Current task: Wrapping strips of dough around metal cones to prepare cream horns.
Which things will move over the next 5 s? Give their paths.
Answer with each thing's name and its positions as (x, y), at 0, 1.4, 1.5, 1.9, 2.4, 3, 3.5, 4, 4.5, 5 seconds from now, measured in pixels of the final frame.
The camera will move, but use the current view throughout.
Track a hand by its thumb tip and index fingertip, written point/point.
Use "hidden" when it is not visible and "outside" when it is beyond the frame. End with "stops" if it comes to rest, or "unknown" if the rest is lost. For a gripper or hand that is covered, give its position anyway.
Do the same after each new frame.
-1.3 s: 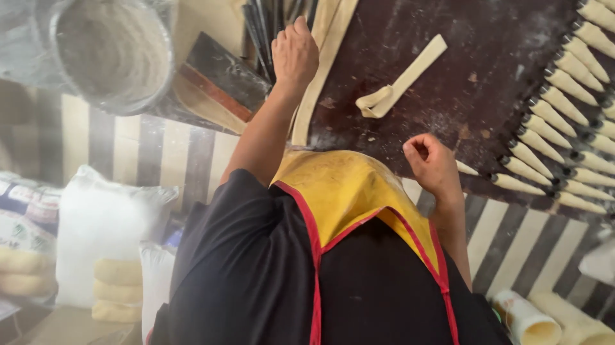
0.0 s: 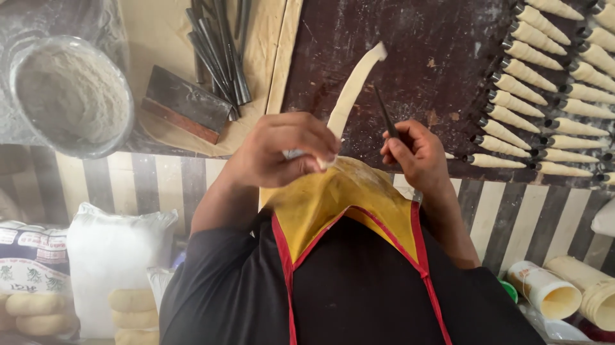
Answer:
dark metal cone mold: (387, 115) (375, 151) (371, 147) (368, 136) (369, 137) (377, 144) (380, 145) (369, 142) (360, 137) (352, 132)
long strip of dough: (350, 96) (351, 130) (347, 124) (333, 118) (342, 117) (350, 129) (357, 135) (350, 131) (345, 127) (341, 124)
left hand: (330, 160)/(328, 153) (352, 135)/(356, 110) (348, 133)/(354, 112) (329, 125)/(334, 99) (337, 124)/(341, 97) (349, 145)/(354, 119) (357, 154)/(363, 125) (357, 151)/(361, 119) (355, 151)/(359, 118) (353, 150)/(356, 112)
right hand: (395, 139)/(389, 136) (396, 160)/(399, 146) (403, 156)/(399, 148) (432, 136)/(407, 138) (396, 160)/(399, 161) (408, 171)/(400, 163) (441, 154)/(405, 176) (428, 156)/(399, 168) (413, 150)/(396, 164) (403, 152)/(387, 163)

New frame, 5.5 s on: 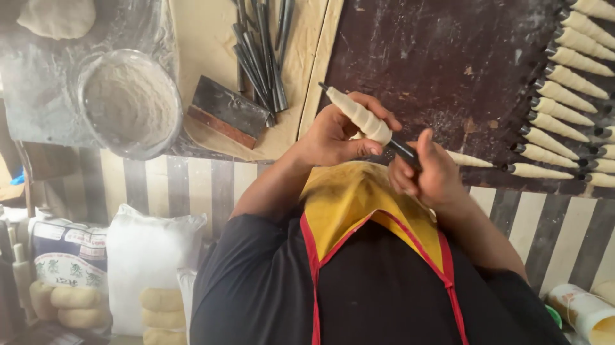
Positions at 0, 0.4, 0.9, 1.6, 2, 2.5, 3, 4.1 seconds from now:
dark metal cone mold: (370, 124) (366, 120) (367, 115) (368, 115) (377, 111) (373, 109) (404, 116) (464, 126)
long strip of dough: (362, 117) (359, 114) (365, 112) (366, 113) (376, 110) (374, 110) (406, 109) (466, 125)
left hand: (376, 149)/(381, 114) (374, 149)/(377, 109) (377, 151)/(382, 103) (380, 150)/(378, 95) (381, 148)/(377, 96) (381, 145)/(379, 93) (388, 148)/(390, 98) (416, 166)/(418, 135)
right hand: (422, 146)/(403, 162) (425, 135)/(405, 158) (426, 138)/(402, 165) (417, 140)/(391, 163) (414, 141)/(387, 133) (428, 126)/(378, 135) (395, 153)/(395, 102) (422, 152)/(440, 127)

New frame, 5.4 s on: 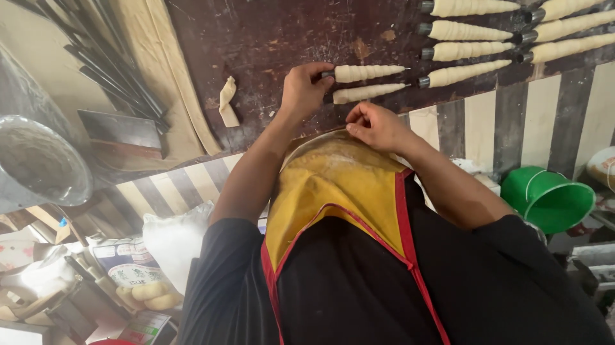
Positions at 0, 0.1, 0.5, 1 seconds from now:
dark metal cone mold: (363, 73) (362, 75) (376, 75) (376, 75)
small dough scrap: (228, 102) (228, 102) (252, 74) (244, 111)
left hand: (331, 81)/(330, 69) (330, 81)/(328, 66) (257, 76)/(252, 66) (237, 125)/(227, 111)
right hand: (348, 128)/(350, 122) (347, 131)/(349, 127) (337, 132)/(348, 130) (233, 83)/(238, 77)

